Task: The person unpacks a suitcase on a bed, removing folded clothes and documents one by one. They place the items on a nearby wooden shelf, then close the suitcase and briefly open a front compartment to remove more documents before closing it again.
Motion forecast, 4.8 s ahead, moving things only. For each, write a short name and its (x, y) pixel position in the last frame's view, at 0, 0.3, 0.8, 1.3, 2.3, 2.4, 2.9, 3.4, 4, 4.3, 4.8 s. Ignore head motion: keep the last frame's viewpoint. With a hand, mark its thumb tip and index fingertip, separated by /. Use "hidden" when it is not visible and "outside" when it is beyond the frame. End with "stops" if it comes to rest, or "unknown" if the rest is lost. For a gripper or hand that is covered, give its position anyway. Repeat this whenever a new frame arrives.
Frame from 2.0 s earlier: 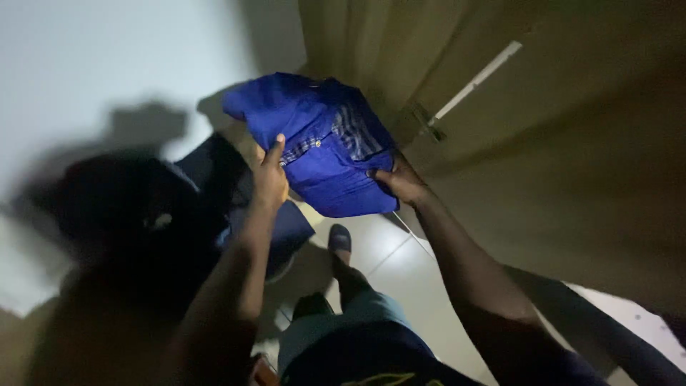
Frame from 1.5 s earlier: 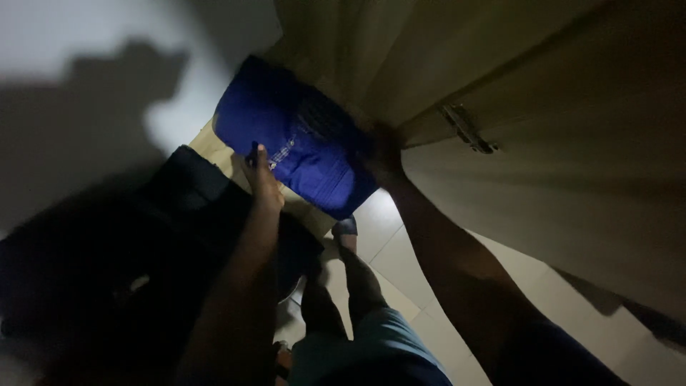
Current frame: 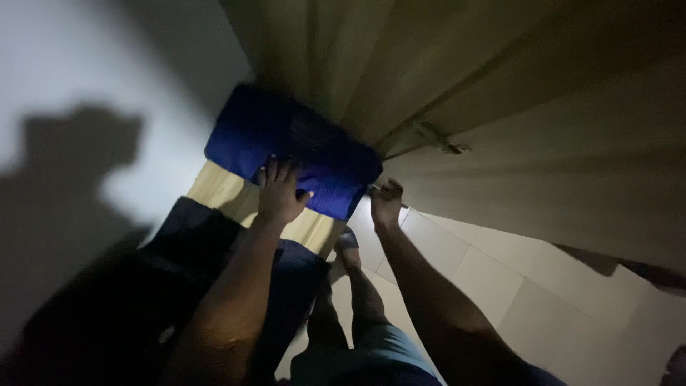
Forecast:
folded blue shirt with striped trim: (292, 150) (457, 103) stops
left hand: (310, 195)/(298, 163) (333, 230)/(311, 193) (450, 365)/(464, 302) outside outside outside outside outside outside outside outside
right hand: (371, 190)/(382, 180) (385, 235)/(376, 225) outside/(497, 352) outside outside outside outside outside outside outside outside

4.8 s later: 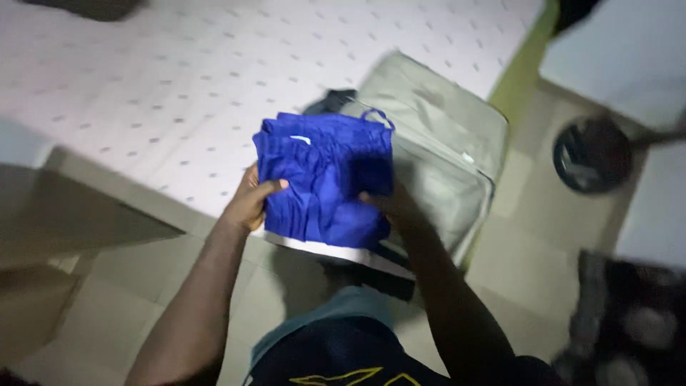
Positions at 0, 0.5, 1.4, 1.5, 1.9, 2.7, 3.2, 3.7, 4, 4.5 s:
folded blue drawstring trousers: (325, 180) (91, 305) outside outside outside outside outside outside outside outside
left hand: (286, 186)/(288, 158) outside outside outside outside outside outside outside outside outside
right hand: (361, 200)/(365, 172) (69, 317)/(39, 277) outside outside outside outside outside outside outside outside

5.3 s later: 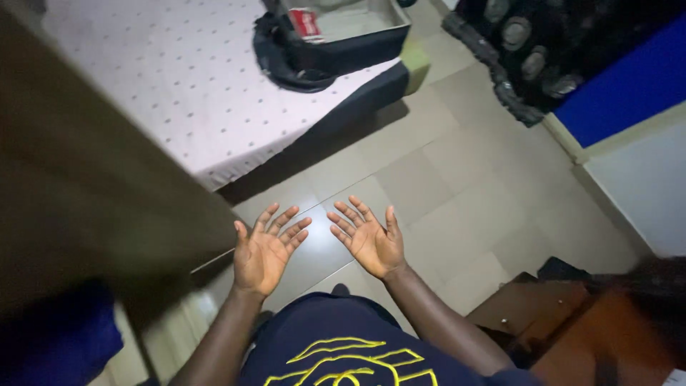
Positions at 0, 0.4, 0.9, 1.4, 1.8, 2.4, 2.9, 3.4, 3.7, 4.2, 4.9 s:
folded red plaid cloth: (307, 24) (307, 24) (307, 24) (307, 24) (307, 24) (313, 24) (310, 35) (305, 25) (315, 9) outside (322, 89)
left hand: (234, 223)/(279, 204) (298, 143)/(327, 142) outside outside outside outside outside outside outside outside (330, 75)/(311, 87)
right hand: (393, 205)/(350, 197) (452, 158)/(413, 152) outside outside outside outside/(315, 6) (312, 12)/(312, 14) (307, 3)/(306, 16) outside outside (357, 30)/(318, 49)

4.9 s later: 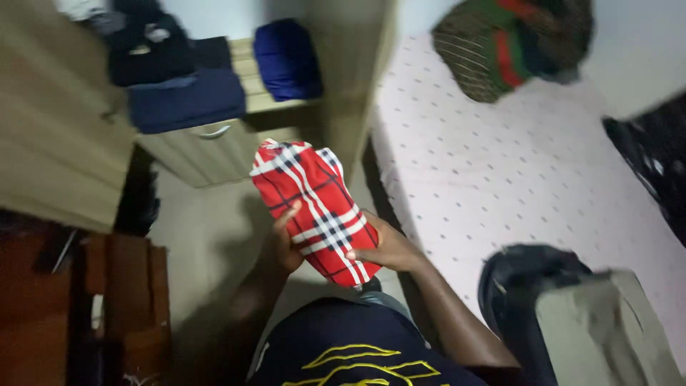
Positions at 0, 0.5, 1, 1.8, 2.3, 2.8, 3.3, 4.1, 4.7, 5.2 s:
folded red plaid cloth: (317, 212) (253, 170) (286, 125) (279, 122) (287, 125) (287, 125) hidden hidden hidden hidden
left hand: (298, 204)/(315, 196) (220, 163)/(223, 152) (245, 96)/(236, 85) (233, 119)/(222, 109) (248, 127)/(236, 134) (426, 228)/(451, 250) outside outside outside outside
right hand: (346, 254)/(348, 209) (307, 196)/(303, 182) (340, 150)/(343, 139) (332, 136)/(334, 125) (376, 164)/(369, 161) (511, 333)/(486, 282) outside outside outside unknown

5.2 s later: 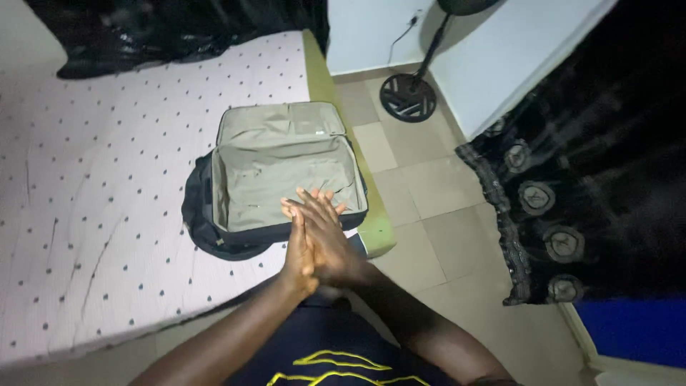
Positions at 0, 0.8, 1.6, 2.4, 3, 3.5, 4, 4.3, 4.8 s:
dark suitcase with green stripes: (285, 182) (285, 182) (285, 173) (305, 142) (292, 108) (283, 128) (283, 128) (279, 136) (271, 134)
left hand: (290, 212)/(315, 190) (305, 119)/(324, 129) (311, 104)/(318, 122) (338, 66)/(338, 79) (314, 92)/(322, 106) (311, 188)/(311, 189) (249, 205)/(244, 202) (245, 201)/(239, 193) (244, 193)/(239, 192)
right hand: (303, 273)/(289, 207) (356, 131)/(359, 134) (348, 91)/(346, 99) (354, 84)/(357, 78) (360, 104)/(357, 94) (314, 156)/(310, 151) (264, 196)/(265, 205) (255, 196)/(256, 206) (252, 194)/(255, 199)

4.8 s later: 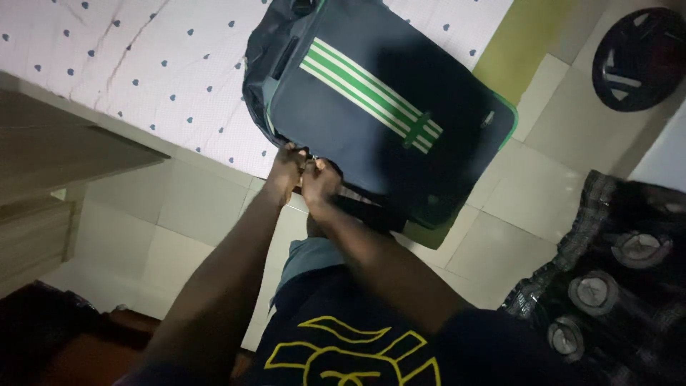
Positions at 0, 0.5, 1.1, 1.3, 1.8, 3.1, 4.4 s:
dark suitcase with green stripes: (384, 113) (377, 113) (390, 121) (396, 122) (417, 124) (425, 118) (446, 129)
left hand: (301, 153)/(298, 141) (301, 143)/(289, 135) (300, 132)/(288, 124) (299, 136)/(286, 133) (392, 195)/(386, 198) (388, 184)/(387, 187) (366, 154)/(376, 153)
right hand: (311, 158)/(312, 163) (318, 177)/(327, 178) (385, 207)/(393, 216) (413, 219)/(416, 224) (424, 211)/(429, 217) (470, 140)/(475, 129) (407, 162)/(408, 158)

